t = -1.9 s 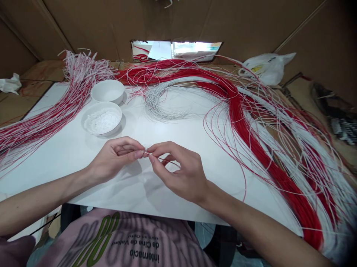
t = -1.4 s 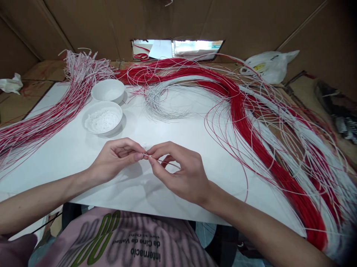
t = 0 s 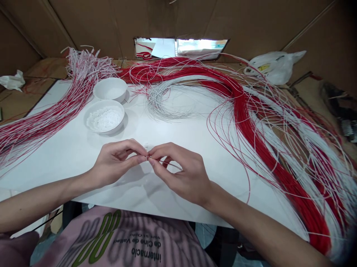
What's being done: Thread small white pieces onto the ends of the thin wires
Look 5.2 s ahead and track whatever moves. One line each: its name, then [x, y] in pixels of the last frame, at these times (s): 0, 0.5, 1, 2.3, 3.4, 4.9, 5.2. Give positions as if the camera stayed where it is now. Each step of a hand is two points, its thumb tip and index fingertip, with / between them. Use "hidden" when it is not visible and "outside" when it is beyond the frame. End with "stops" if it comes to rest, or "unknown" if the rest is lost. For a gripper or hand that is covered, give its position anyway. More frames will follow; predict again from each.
thin red and white wire pair: [161, 161] [158, 156] [158, 152] [161, 153] [161, 157] stops
left hand: [146, 158]/[147, 156] [144, 156]/[148, 154] [144, 151]/[147, 151] [145, 149]/[145, 147] [144, 153]/[146, 150] [145, 154]/[147, 154] [145, 153]/[146, 154]
right hand: [155, 160]/[151, 162] [155, 155]/[149, 155] [153, 153]/[150, 152] [157, 151]/[155, 155] [156, 157]/[152, 159] stops

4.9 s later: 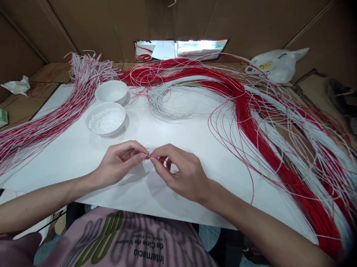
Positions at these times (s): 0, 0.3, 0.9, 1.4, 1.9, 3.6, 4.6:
thin red and white wire pair: [161, 160] [161, 160] [160, 159] [157, 151] [165, 148] stops
left hand: [146, 155]/[148, 155] [146, 155]/[148, 155] [146, 156]/[147, 156] [142, 151]/[143, 152] [143, 144]/[148, 141] unknown
right hand: [156, 159]/[152, 162] [156, 159]/[152, 162] [155, 158]/[150, 161] [170, 157]/[156, 153] [162, 148]/[160, 151] stops

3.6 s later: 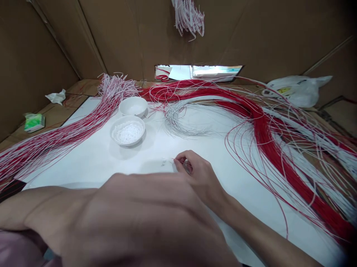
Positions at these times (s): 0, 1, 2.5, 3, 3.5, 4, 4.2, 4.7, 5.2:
thin red and white wire pair: [182, 163] [183, 163] [183, 176] [184, 176] [183, 176] [178, 166] [175, 159] [183, 160] [183, 162]
left hand: [197, 261]/[221, 263] [165, 155]/[165, 156] [168, 173]/[169, 169] [168, 173]/[169, 168] [168, 173]/[171, 170] [165, 163]/[165, 163] [162, 157]/[161, 157] [161, 155]/[166, 153] [164, 156]/[166, 159]
right hand: [179, 161]/[177, 164] [180, 162]/[177, 165] [179, 176]/[175, 178] [178, 177]/[174, 178] [177, 176]/[172, 179] [179, 167]/[175, 167] [187, 167]/[179, 162] [184, 159]/[181, 162] [181, 160]/[179, 163]

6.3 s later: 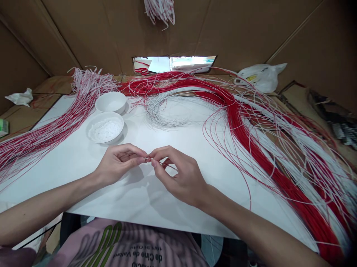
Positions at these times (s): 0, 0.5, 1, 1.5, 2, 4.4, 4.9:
thin red and white wire pair: [162, 164] [162, 164] [161, 164] [161, 164] [159, 163] [159, 156] [159, 156]
right hand: [157, 162]/[153, 164] [157, 162]/[153, 164] [156, 162]/[150, 166] [155, 164]/[151, 167] [153, 162]/[150, 163] [154, 158]/[153, 158] [155, 156]/[153, 157]

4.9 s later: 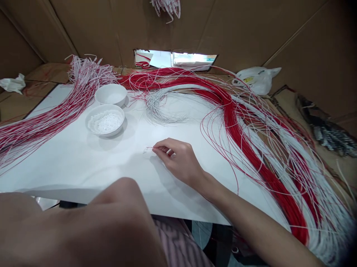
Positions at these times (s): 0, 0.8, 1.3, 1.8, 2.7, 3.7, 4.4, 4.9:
thin red and white wire pair: [159, 150] [163, 147] [159, 149] [160, 153] [161, 158] [159, 158] [158, 153] [161, 150]
right hand: [155, 150]/[153, 150] [160, 147]/[159, 149] [157, 149]/[154, 151] [156, 153]/[153, 155] [156, 157]/[152, 160] [153, 156]/[149, 157] [153, 153]/[150, 154] [157, 150]/[155, 151]

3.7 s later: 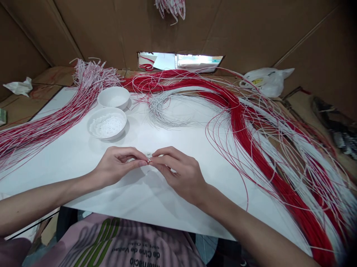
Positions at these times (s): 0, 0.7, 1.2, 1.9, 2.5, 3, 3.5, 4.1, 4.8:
thin red and white wire pair: [161, 164] [160, 158] [164, 156] [164, 164] [163, 166] [163, 168] [163, 168] [162, 169] [160, 164]
right hand: [155, 162]/[151, 164] [155, 159]/[152, 160] [160, 155]/[157, 156] [159, 164]/[156, 168] [159, 165]/[154, 170] [159, 166]/[154, 171] [159, 167]/[154, 172] [156, 168]/[152, 173] [155, 162]/[151, 164]

